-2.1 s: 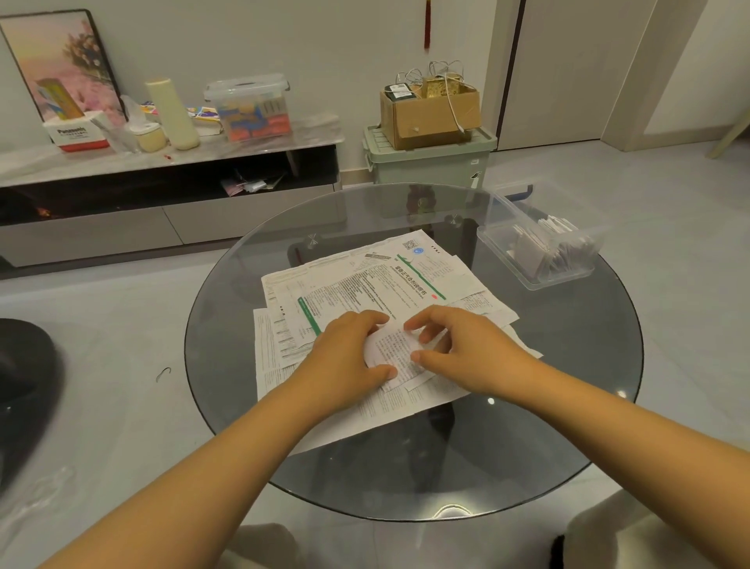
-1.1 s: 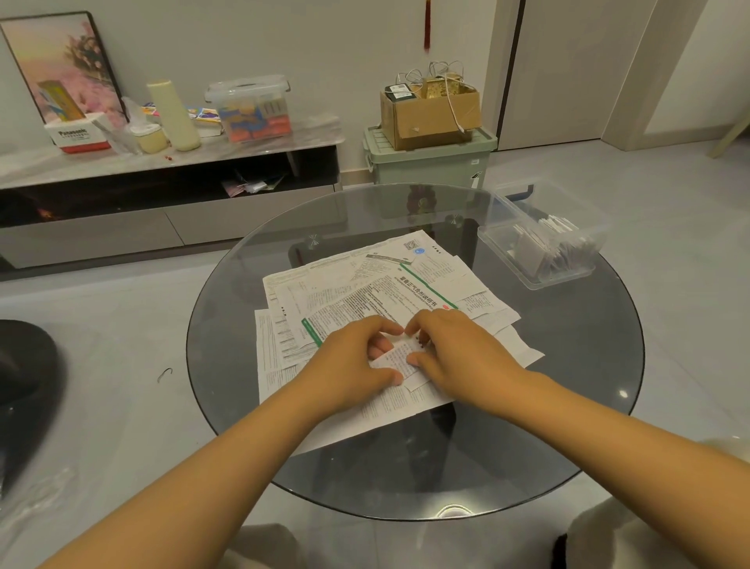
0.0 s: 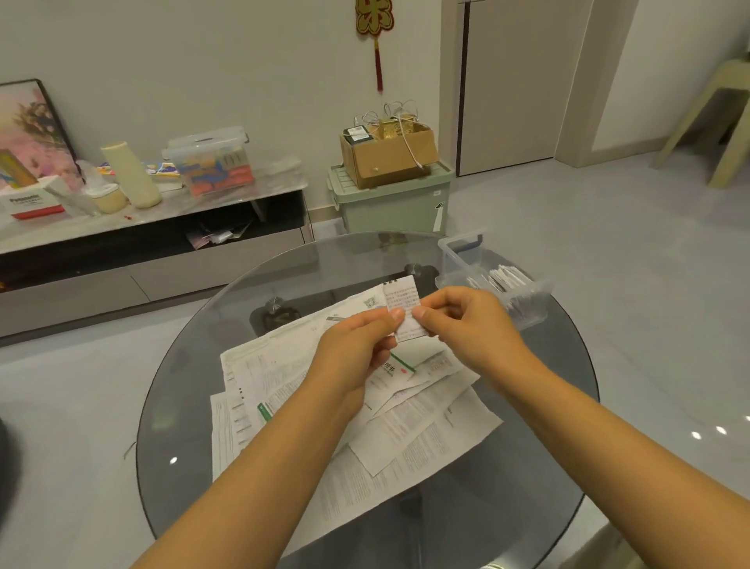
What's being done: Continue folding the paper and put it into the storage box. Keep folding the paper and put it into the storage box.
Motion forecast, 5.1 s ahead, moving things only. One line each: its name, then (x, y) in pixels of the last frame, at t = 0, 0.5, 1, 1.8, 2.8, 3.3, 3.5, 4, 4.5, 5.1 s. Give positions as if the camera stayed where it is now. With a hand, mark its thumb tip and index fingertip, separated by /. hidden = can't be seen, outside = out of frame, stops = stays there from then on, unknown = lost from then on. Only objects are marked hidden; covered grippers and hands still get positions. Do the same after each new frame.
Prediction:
small white printed leaflet: (405, 309) (507, 239) (525, 253) (519, 258) hidden hidden hidden hidden hidden hidden
leaflet with green stripes: (384, 378) (384, 378) (384, 378) (384, 378) (384, 378) (384, 378) (384, 378) (384, 378) (357, 388) (345, 415)
left hand: (402, 312)/(402, 314) (475, 257)/(485, 253) (519, 268)/(527, 276) (511, 270)/(519, 276) (519, 272)/(539, 279) (516, 262)/(540, 263) (495, 271)/(520, 262) (386, 359)/(386, 329) (366, 446)/(355, 385) (346, 504)/(354, 427)
right hand: (411, 305)/(411, 310) (525, 239)/(518, 238) (540, 250)/(536, 252) (543, 256)/(537, 263) (564, 258)/(547, 252) (561, 257)/(543, 253) (539, 257)/(528, 249) (415, 341)/(406, 324) (378, 432)/(363, 394) (356, 467)/(355, 459)

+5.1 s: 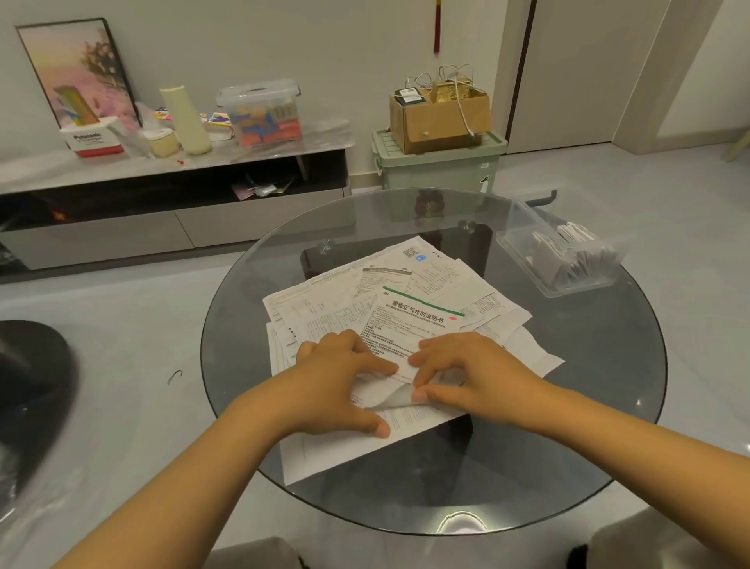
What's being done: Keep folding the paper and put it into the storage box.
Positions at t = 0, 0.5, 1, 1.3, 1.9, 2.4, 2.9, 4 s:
leaflet with green stripes: (404, 340) (408, 356) (412, 363) (415, 367) (419, 366) (424, 374) (432, 379) (418, 374)
left hand: (398, 421)/(406, 358) (383, 365)/(370, 345) (394, 384)/(391, 302) (406, 392)/(410, 350) (397, 364)/(404, 334) (405, 370)/(411, 362) (430, 390)/(420, 386) (420, 382)/(425, 337)
right hand: (410, 390)/(408, 385) (447, 337)/(446, 323) (437, 383)/(427, 306) (424, 398)/(413, 350) (445, 356)/(431, 340) (448, 384)/(427, 358) (449, 382)/(448, 385) (422, 389)/(416, 346)

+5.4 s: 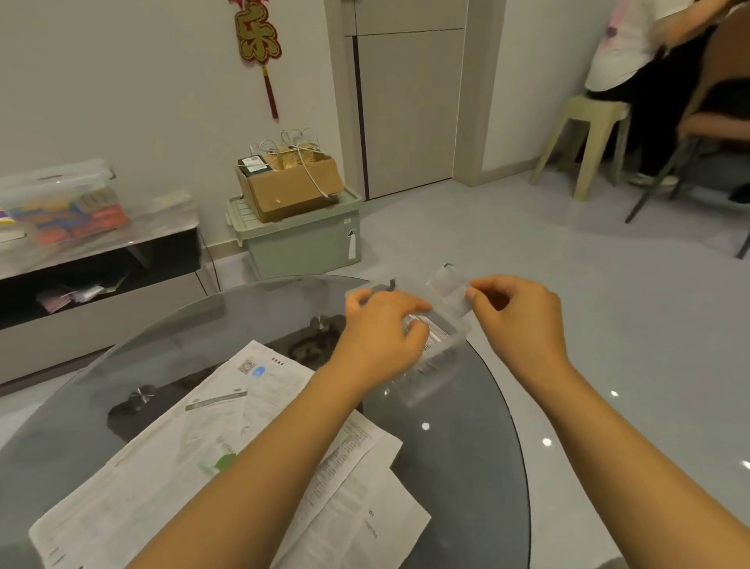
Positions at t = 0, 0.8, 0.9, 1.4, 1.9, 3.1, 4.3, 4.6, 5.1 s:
leaflet with green stripes: (451, 289) (436, 329) (435, 331) hidden hidden hidden hidden hidden hidden
leaflet with green dot: (182, 487) (182, 487) (182, 487) (182, 487) (182, 487) (191, 492) (278, 545) (281, 526) (290, 542)
left hand: (419, 312)/(436, 306) (429, 331)/(438, 329) (428, 331)/(436, 322) (429, 333)/(448, 325) (427, 325)/(449, 318) (274, 554)/(253, 493) outside/(251, 554) outside/(222, 491) outside/(279, 545)
right hand: (474, 288)/(461, 289) (451, 310)/(447, 314) (450, 310)/(447, 315) (473, 314)/(457, 308) (474, 319)/(456, 308) (335, 496)/(312, 468) (284, 567)/outside outside/(285, 512) outside/(271, 548)

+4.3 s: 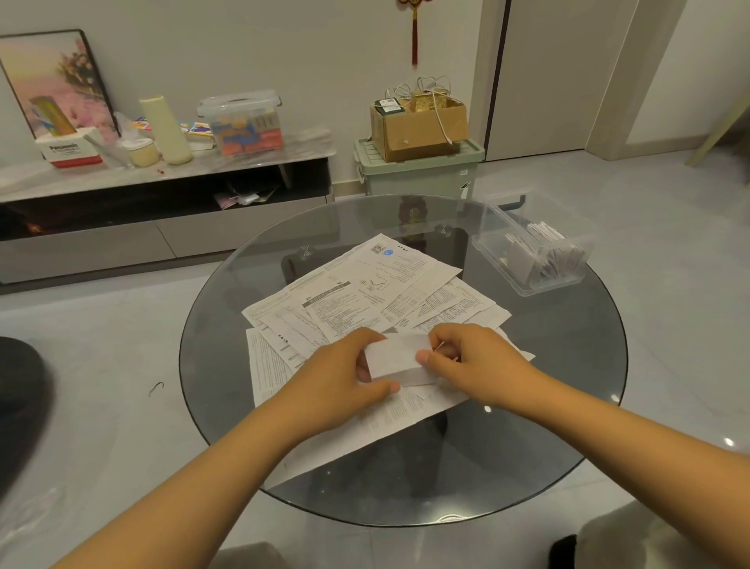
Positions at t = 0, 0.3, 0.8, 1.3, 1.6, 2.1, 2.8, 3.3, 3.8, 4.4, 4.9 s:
leaflet with green dot: (398, 358) (399, 353) (405, 365) (406, 360) (406, 365) (436, 315) (538, 194) (571, 186) (564, 197) (560, 216) hidden
left hand: (400, 377)/(393, 337) (395, 365)/(376, 298) (408, 377)/(406, 348) (399, 362)/(400, 332) (400, 368)/(399, 343) (416, 308)/(412, 299) (500, 199)/(506, 200) (572, 221)/(574, 237) (572, 226)/(559, 248) (562, 227)/(551, 248) (563, 231)/(559, 222)
right hand: (416, 349)/(435, 361) (415, 361)/(416, 325) (399, 380)/(401, 346) (417, 354)/(408, 330) (416, 359)/(410, 341) (444, 313)/(438, 296) (552, 201)/(550, 198) (587, 199)/(580, 197) (583, 210)/(576, 212) (570, 215)/(564, 220) (591, 222)/(574, 219)

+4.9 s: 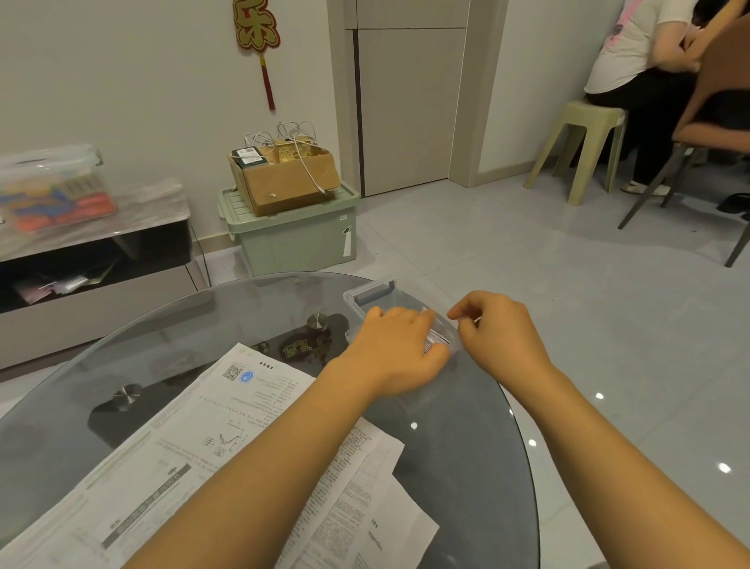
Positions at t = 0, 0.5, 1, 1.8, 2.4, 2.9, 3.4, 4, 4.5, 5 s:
left hand: (441, 339)/(436, 312) (412, 317)/(426, 306) (407, 328)/(433, 319) (425, 337)/(432, 331) (421, 338)/(402, 319) (391, 344)/(410, 326) (402, 362)/(408, 326) (413, 361)/(397, 334) (345, 404)/(347, 372) outside/(197, 509)
right hand: (467, 316)/(450, 311) (471, 316)/(453, 300) (471, 318)/(452, 303) (468, 317)/(452, 301) (463, 317)/(444, 298) (460, 329)/(441, 338) (456, 328)/(437, 334) (450, 332)/(457, 357) (373, 372)/(354, 363) (298, 520)/(278, 491)

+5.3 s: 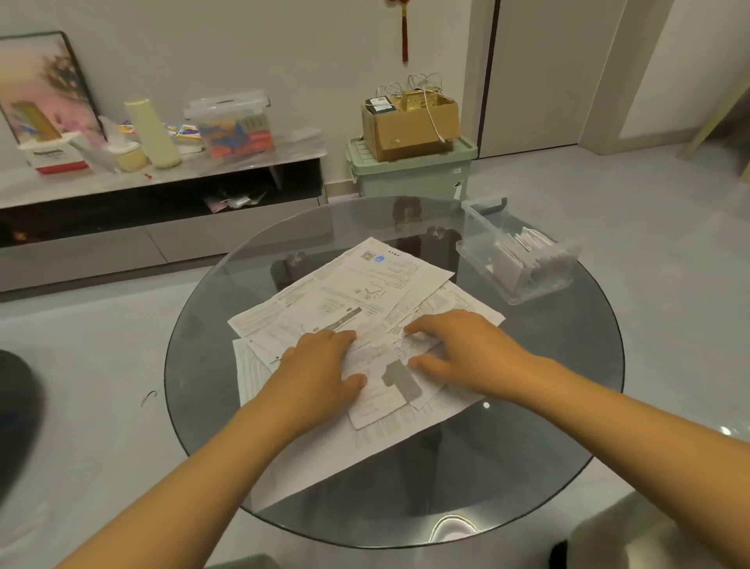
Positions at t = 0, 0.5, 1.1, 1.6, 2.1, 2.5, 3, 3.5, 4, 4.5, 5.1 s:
leaflet with gray header: (369, 370) (400, 375) (392, 385) (381, 379) (382, 377) (379, 383) (374, 365) (374, 375) (388, 361) (415, 328) (492, 262)
left hand: (369, 369)/(357, 322) (409, 444)/(408, 374) (382, 384)/(387, 383) (392, 412)/(395, 379) (381, 381)/(382, 381) (385, 382)/(382, 381) (372, 373)/(372, 332) (379, 376)/(377, 353) (372, 341)/(384, 327) (404, 322)/(411, 318) (467, 262)/(482, 260)
right hand: (404, 357)/(397, 325) (427, 430)/(396, 383) (410, 388)/(398, 366) (405, 410)/(387, 377) (393, 398)/(390, 381) (396, 371)/(398, 375) (384, 362)/(370, 327) (379, 375)/(372, 346) (408, 340)/(404, 348) (420, 322)/(431, 317) (483, 265)/(487, 266)

